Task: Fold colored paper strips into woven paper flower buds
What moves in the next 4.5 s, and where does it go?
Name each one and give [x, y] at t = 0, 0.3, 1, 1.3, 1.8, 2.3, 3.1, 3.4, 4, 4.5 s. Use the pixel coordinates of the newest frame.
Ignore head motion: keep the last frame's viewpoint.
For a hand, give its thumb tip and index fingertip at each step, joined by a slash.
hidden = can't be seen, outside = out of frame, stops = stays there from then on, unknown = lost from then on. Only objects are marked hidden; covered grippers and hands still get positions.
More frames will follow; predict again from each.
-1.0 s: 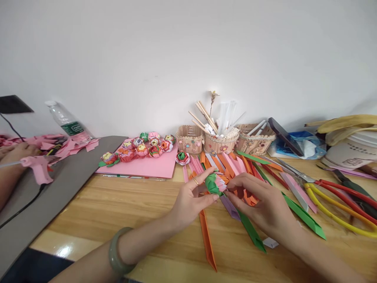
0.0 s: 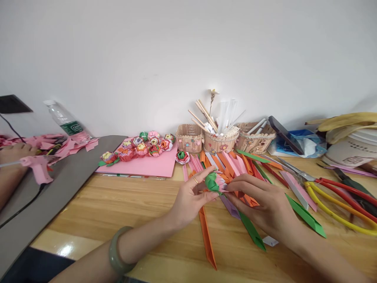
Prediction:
left hand: [221, 195]/[215, 166] [221, 194]/[215, 167] [221, 195]/[216, 168] [220, 193]/[215, 167] [221, 195]/[217, 170] [219, 192]/[215, 169] [220, 193]/[215, 169] [220, 193]/[216, 170] [222, 194]/[217, 170] [217, 186]/[213, 167]
right hand: [230, 194]/[225, 195] [228, 192]/[223, 192] [229, 191]/[226, 194] [229, 188]/[223, 189] [227, 190]/[223, 194] [226, 189]/[221, 193] [227, 189]/[222, 192] [227, 190]/[223, 192] [226, 190]/[227, 198] [231, 188]/[226, 187]

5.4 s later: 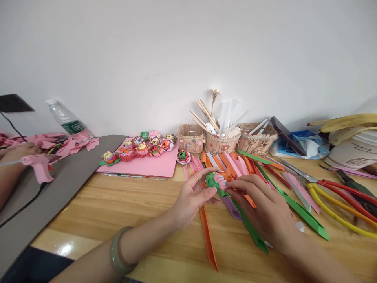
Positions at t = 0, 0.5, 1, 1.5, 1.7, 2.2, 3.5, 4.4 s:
left hand: [220, 189]/[217, 169] [219, 190]/[214, 167] [220, 190]/[212, 168] [221, 193]/[213, 172] [223, 196]/[215, 173] [224, 200]/[214, 173] [224, 202]/[223, 173] [223, 201]/[223, 173]
right hand: [234, 189]/[228, 186] [235, 189]/[229, 185] [232, 194]/[229, 191] [250, 181]/[243, 180] [240, 190]/[234, 188] [231, 191]/[226, 192] [229, 191]/[228, 201] [231, 192]/[226, 199]

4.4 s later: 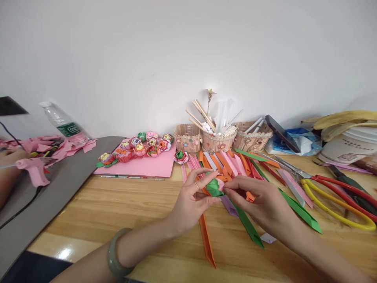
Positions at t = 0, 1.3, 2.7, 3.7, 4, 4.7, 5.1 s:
green, pink and orange paper flower bud: [216, 186] [220, 194] [218, 190] [221, 195] [220, 193] [213, 184] [212, 182]
left hand: [220, 199]/[219, 171] [224, 208]/[229, 182] [224, 206]/[224, 175] [225, 210]/[227, 179] [225, 209]/[226, 178] [222, 197]/[213, 174] [222, 197]/[209, 173]
right hand: [227, 189]/[223, 197] [229, 199]/[228, 208] [225, 194]/[226, 201] [225, 198]/[229, 204] [225, 197]/[229, 203] [227, 197]/[225, 192] [233, 194]/[224, 184]

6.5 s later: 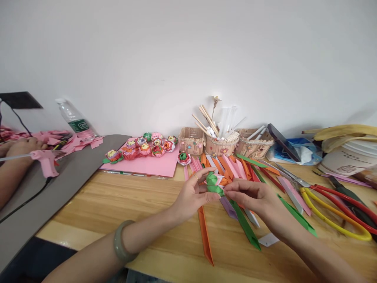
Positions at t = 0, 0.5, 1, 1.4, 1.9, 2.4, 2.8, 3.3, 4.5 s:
left hand: [221, 197]/[216, 170] [223, 199]/[217, 172] [221, 196]/[215, 170] [222, 199]/[217, 173] [222, 200]/[217, 172] [225, 205]/[220, 176] [225, 206]/[221, 176] [224, 203]/[220, 175] [225, 205]/[222, 178]
right hand: [226, 190]/[224, 199] [228, 192]/[224, 199] [229, 190]/[223, 193] [226, 191]/[226, 200] [230, 192]/[224, 201] [230, 197]/[227, 205] [228, 197]/[229, 207] [230, 195]/[228, 206] [228, 198]/[227, 209]

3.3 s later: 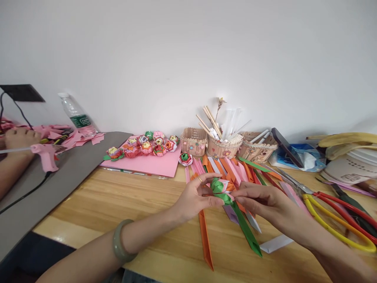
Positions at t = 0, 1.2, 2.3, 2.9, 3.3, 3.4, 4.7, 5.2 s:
left hand: [226, 206]/[222, 178] [228, 209]/[224, 180] [226, 204]/[224, 177] [226, 206]/[223, 179] [221, 196]/[213, 177] [222, 195]/[212, 178] [221, 195]/[215, 171] [221, 196]/[221, 173]
right hand: [233, 199]/[230, 209] [231, 202]/[229, 213] [231, 199]/[230, 205] [227, 199]/[233, 208] [230, 193]/[224, 190] [231, 193]/[226, 189] stops

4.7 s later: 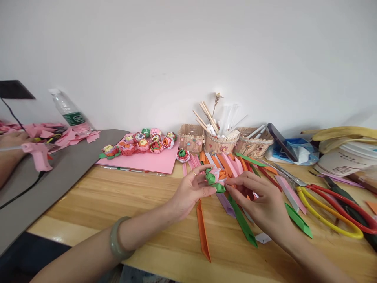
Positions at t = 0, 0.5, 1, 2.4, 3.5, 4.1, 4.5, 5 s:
left hand: [218, 190]/[212, 166] [219, 190]/[219, 168] [218, 190]/[219, 168] [220, 192]/[223, 172] stops
right hand: [229, 186]/[224, 184] [229, 185]/[224, 185] [228, 185]/[224, 187] [230, 189]/[225, 197] [227, 191]/[222, 198] [229, 190]/[222, 194] [228, 190]/[222, 196] [225, 193]/[224, 202]

